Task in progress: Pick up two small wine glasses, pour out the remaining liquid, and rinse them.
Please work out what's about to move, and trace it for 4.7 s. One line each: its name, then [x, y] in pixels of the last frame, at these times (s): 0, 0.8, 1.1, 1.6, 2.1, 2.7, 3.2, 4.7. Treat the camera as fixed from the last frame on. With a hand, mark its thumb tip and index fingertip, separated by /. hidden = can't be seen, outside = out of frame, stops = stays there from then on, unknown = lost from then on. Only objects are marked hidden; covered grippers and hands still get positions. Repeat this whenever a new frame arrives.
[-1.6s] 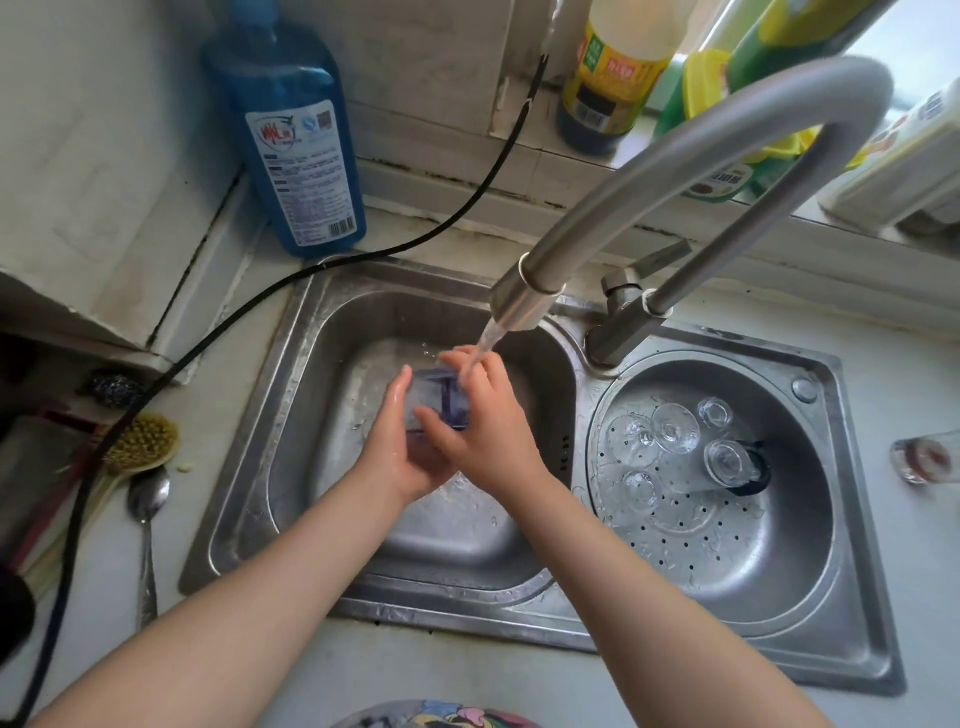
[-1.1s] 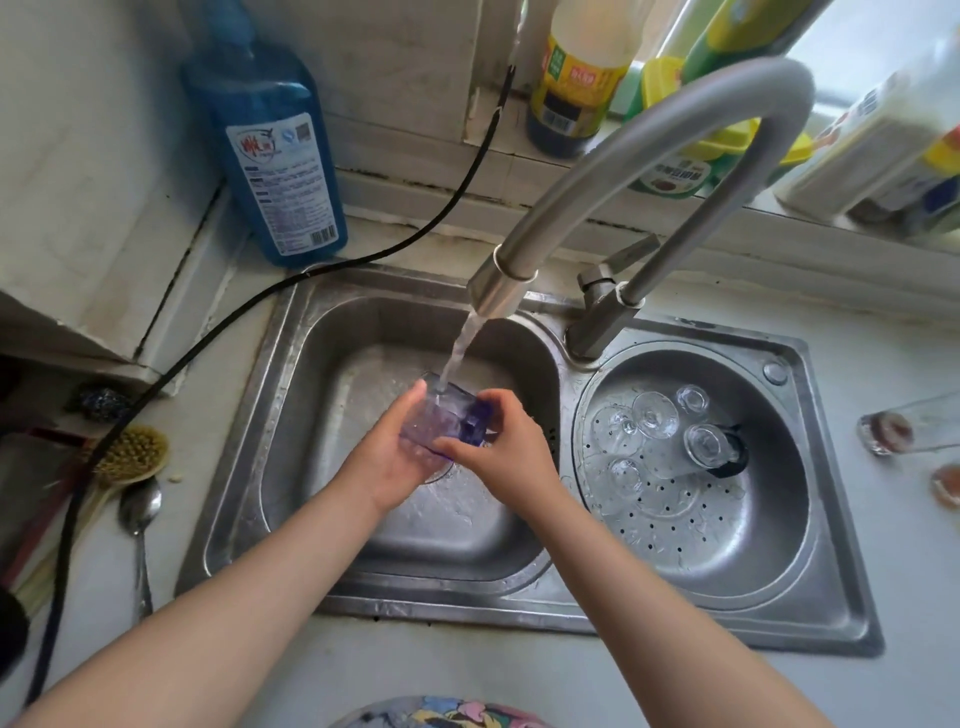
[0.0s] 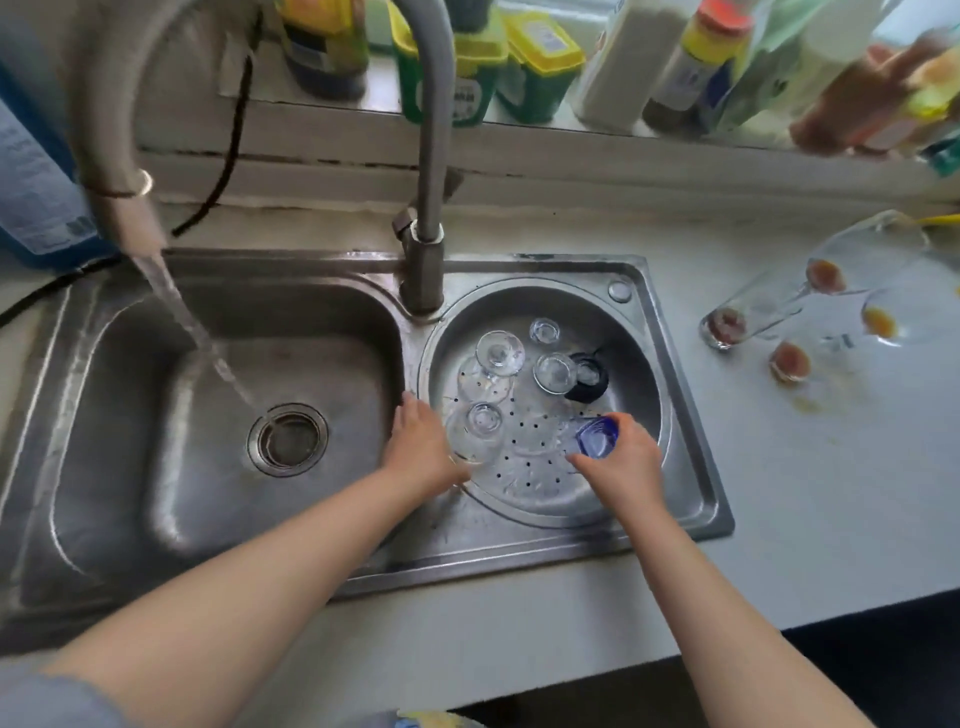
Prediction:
small clear tumbler: [802, 362] [802, 362] [802, 362] [802, 362] [793, 355] [714, 393] [389, 489] [245, 367]
narrow clear glass with dark residue: [744, 315] [744, 315] [744, 315] [744, 315] [738, 307] [632, 416] [210, 605] [220, 379]
left hand: [476, 473]/[418, 396] [479, 466]/[427, 388] [652, 429]/[638, 358] [822, 365]/[807, 260] [790, 326]/[758, 285] [692, 438]/[665, 386] [282, 639]/[166, 594] [229, 398]/[205, 354]
right hand: [568, 454]/[599, 424] [600, 441]/[629, 407] [734, 455]/[757, 431] [851, 381]/[904, 350] [812, 365]/[844, 315] [733, 440]/[766, 339] [362, 590]/[403, 431] [207, 390]/[205, 354]

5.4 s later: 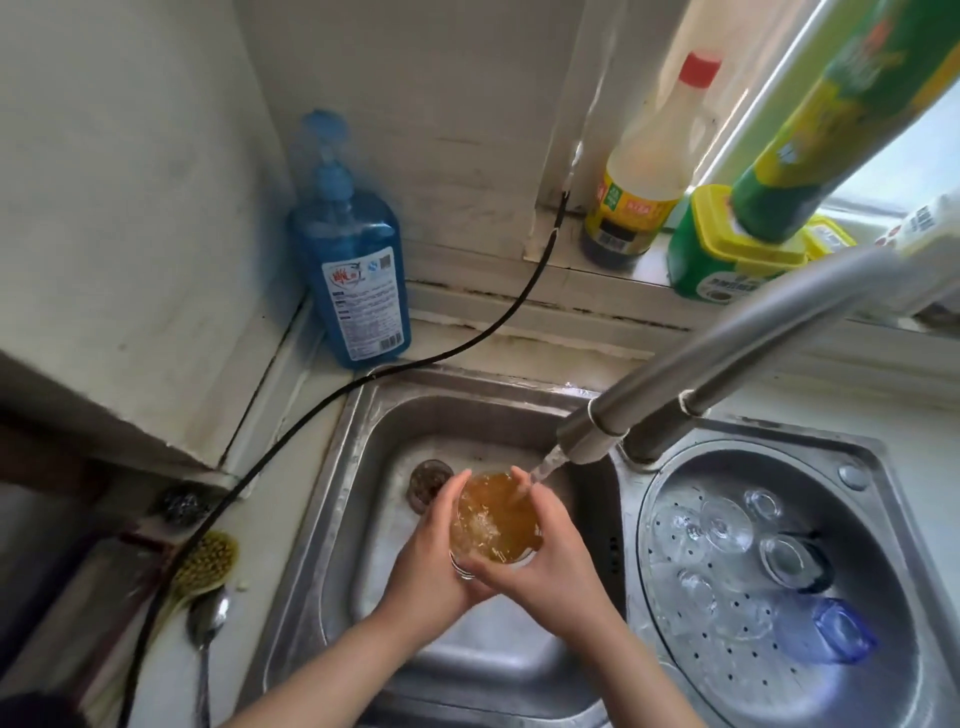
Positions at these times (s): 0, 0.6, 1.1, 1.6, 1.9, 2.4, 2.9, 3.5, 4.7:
small clear tumbler: [497, 518] [501, 534] [507, 540] [508, 540] [507, 561] [496, 529] [503, 522] [501, 536] [503, 503]
left hand: [514, 579]/[474, 473] [523, 594]/[502, 496] [523, 598]/[505, 509] [522, 607]/[516, 508] [528, 626]/[491, 491] [523, 583]/[497, 483] [515, 577]/[497, 476] [538, 593]/[510, 514] [523, 561]/[500, 463]
right hand: [459, 564]/[505, 469] [548, 578]/[500, 548] [549, 577]/[500, 558] [528, 585]/[502, 582] [508, 586]/[499, 589] [541, 586]/[498, 570] [526, 595]/[470, 554] [518, 567]/[502, 576] [558, 567]/[518, 537]

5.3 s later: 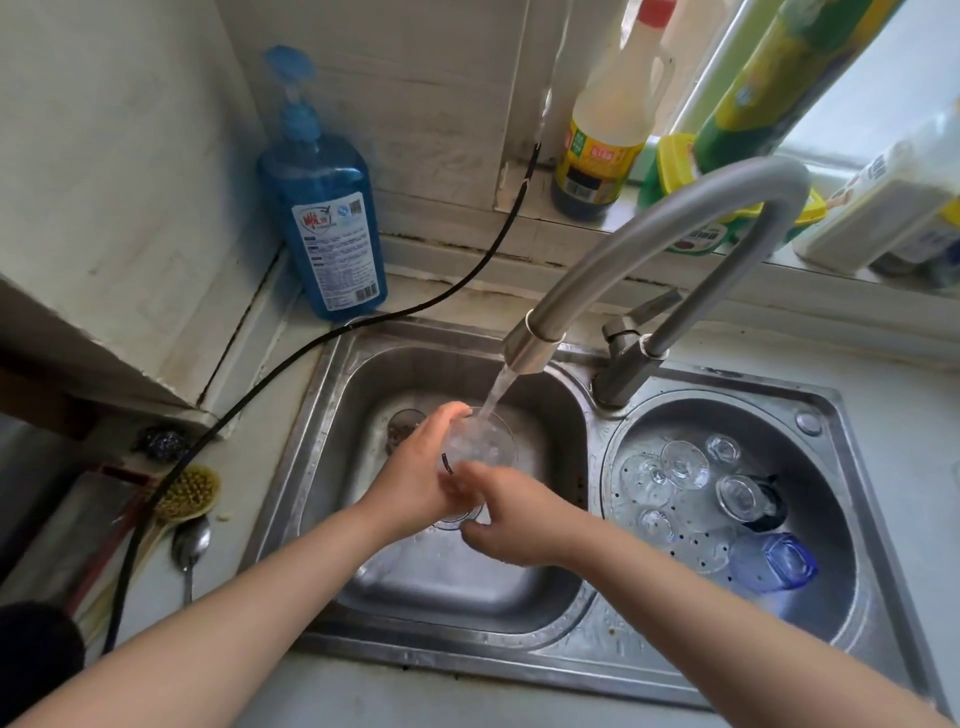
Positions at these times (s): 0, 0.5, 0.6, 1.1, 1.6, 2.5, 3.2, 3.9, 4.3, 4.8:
small clear tumbler: [475, 452] [479, 493] [492, 496] [453, 476] [458, 475] [464, 471] [472, 462] [463, 452] [466, 429] [472, 429]
left hand: [481, 494]/[469, 408] [489, 442]/[489, 455] [469, 429]/[493, 468] [434, 436]/[445, 457] [444, 440]/[447, 453] [420, 422]/[439, 455] [457, 397]/[468, 425] [505, 484]/[468, 425] [486, 483]/[464, 394] [494, 480]/[466, 387]
right hand: [461, 519]/[443, 484] [502, 477]/[488, 458] [510, 469]/[486, 446] [435, 446]/[434, 437] [457, 405]/[438, 429] [481, 423]/[458, 445] [483, 410]/[456, 427] [461, 380]/[483, 433] [493, 495]/[453, 477] [472, 490]/[424, 447]

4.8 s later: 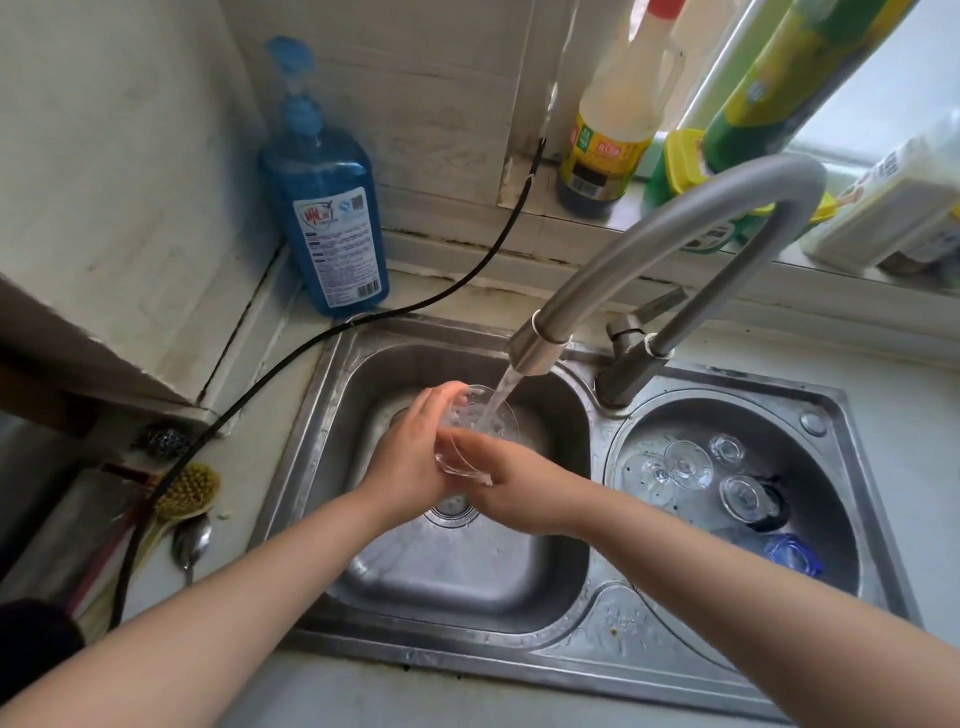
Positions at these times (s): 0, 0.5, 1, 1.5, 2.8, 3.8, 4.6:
small clear tumbler: [475, 429] [470, 430] [471, 462] [464, 442] [473, 449] [476, 455] [476, 480]
left hand: [497, 480]/[469, 386] [476, 483]/[458, 389] [503, 516]/[476, 423] [488, 477]/[470, 418] [455, 406]/[487, 430] [462, 405]/[440, 444] [478, 398]/[487, 416]
right hand: [475, 490]/[427, 447] [480, 497]/[437, 468] [488, 477]/[483, 479] [446, 428]/[451, 450] [487, 399]/[474, 425] [477, 403]/[463, 434] [484, 398]/[490, 453]

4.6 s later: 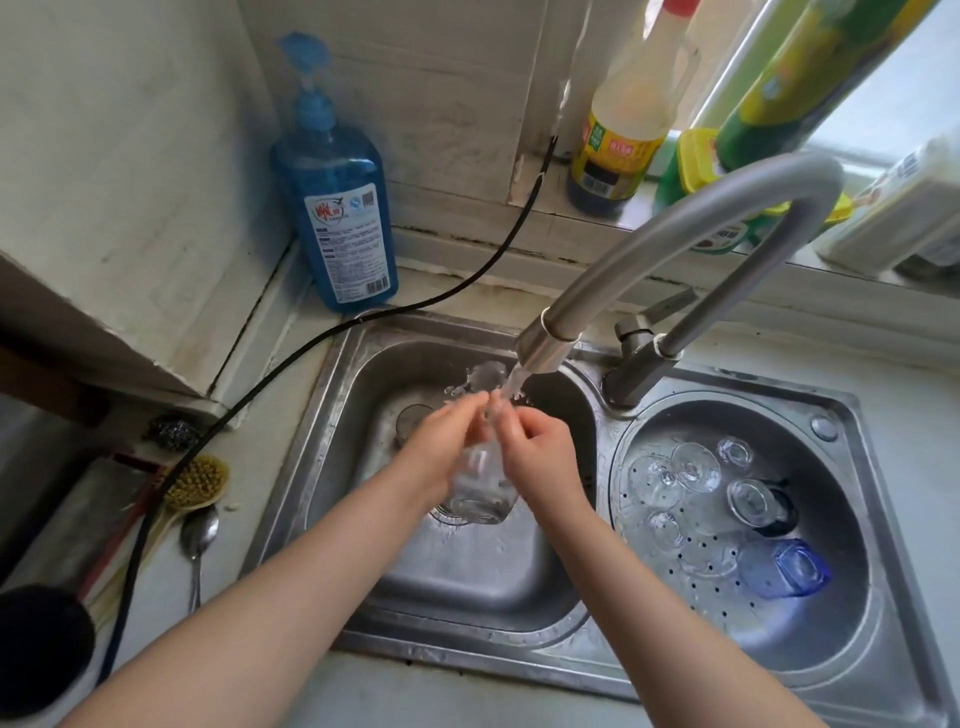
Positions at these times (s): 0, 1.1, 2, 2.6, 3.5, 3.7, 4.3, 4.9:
small clear tumbler: [482, 477] [482, 419] [484, 435] [484, 451] [491, 461] [488, 458] [475, 463] [487, 447]
left hand: [484, 396]/[493, 414] [505, 453]/[468, 378] [494, 482]/[486, 387] [507, 498]/[484, 404] [497, 415]/[503, 407] [480, 401]/[489, 417] [456, 434]/[474, 449] [456, 374]/[460, 417]
right hand: [491, 396]/[496, 451] [461, 445]/[459, 445] [522, 501]/[487, 476] [487, 443]/[484, 458] [495, 405]/[504, 437] [486, 404]/[482, 421] [478, 394]/[462, 409] [489, 404]/[469, 420]

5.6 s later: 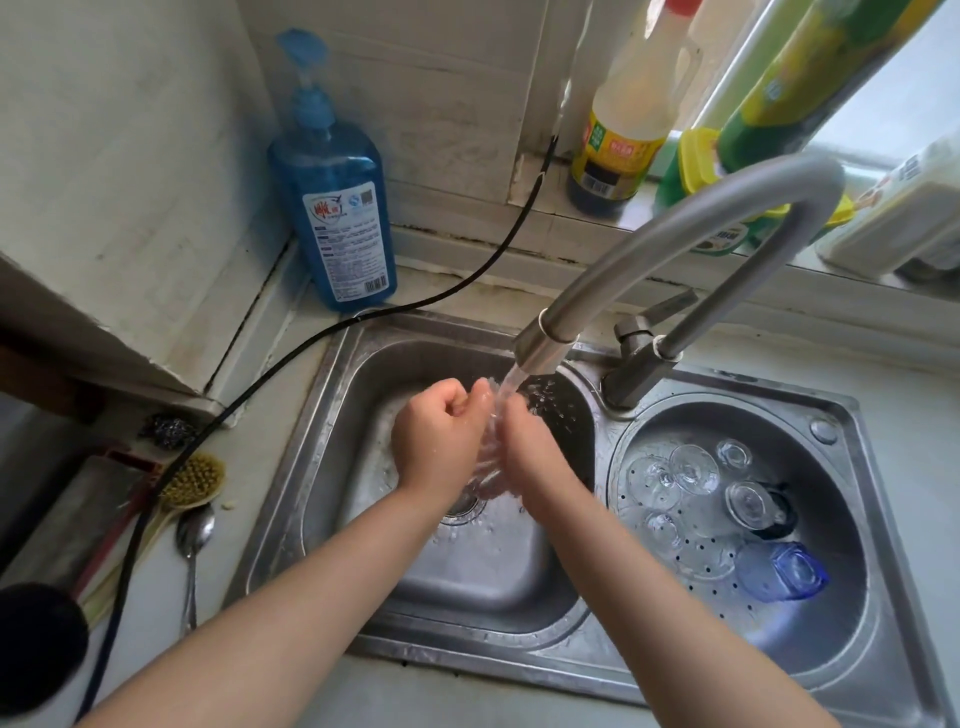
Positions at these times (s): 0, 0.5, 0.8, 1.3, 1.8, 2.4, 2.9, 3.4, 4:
small clear tumbler: [489, 450] [478, 452] [474, 457] [468, 459] [486, 446] [483, 436] [477, 430] [480, 444] [477, 446]
left hand: [483, 380]/[456, 428] [454, 367]/[449, 426] [479, 382]/[481, 432] [461, 380]/[462, 435] [469, 409]/[485, 411] [507, 471]/[475, 379] [494, 470]/[475, 376] [500, 494]/[487, 395] [486, 508]/[494, 404]
right hand: [493, 377]/[464, 420] [480, 393]/[443, 415] [487, 394]/[473, 415] [466, 403]/[462, 430] [481, 402]/[501, 394] [443, 477]/[459, 406] [530, 499]/[489, 454] [540, 485]/[497, 480] [507, 483]/[510, 488]

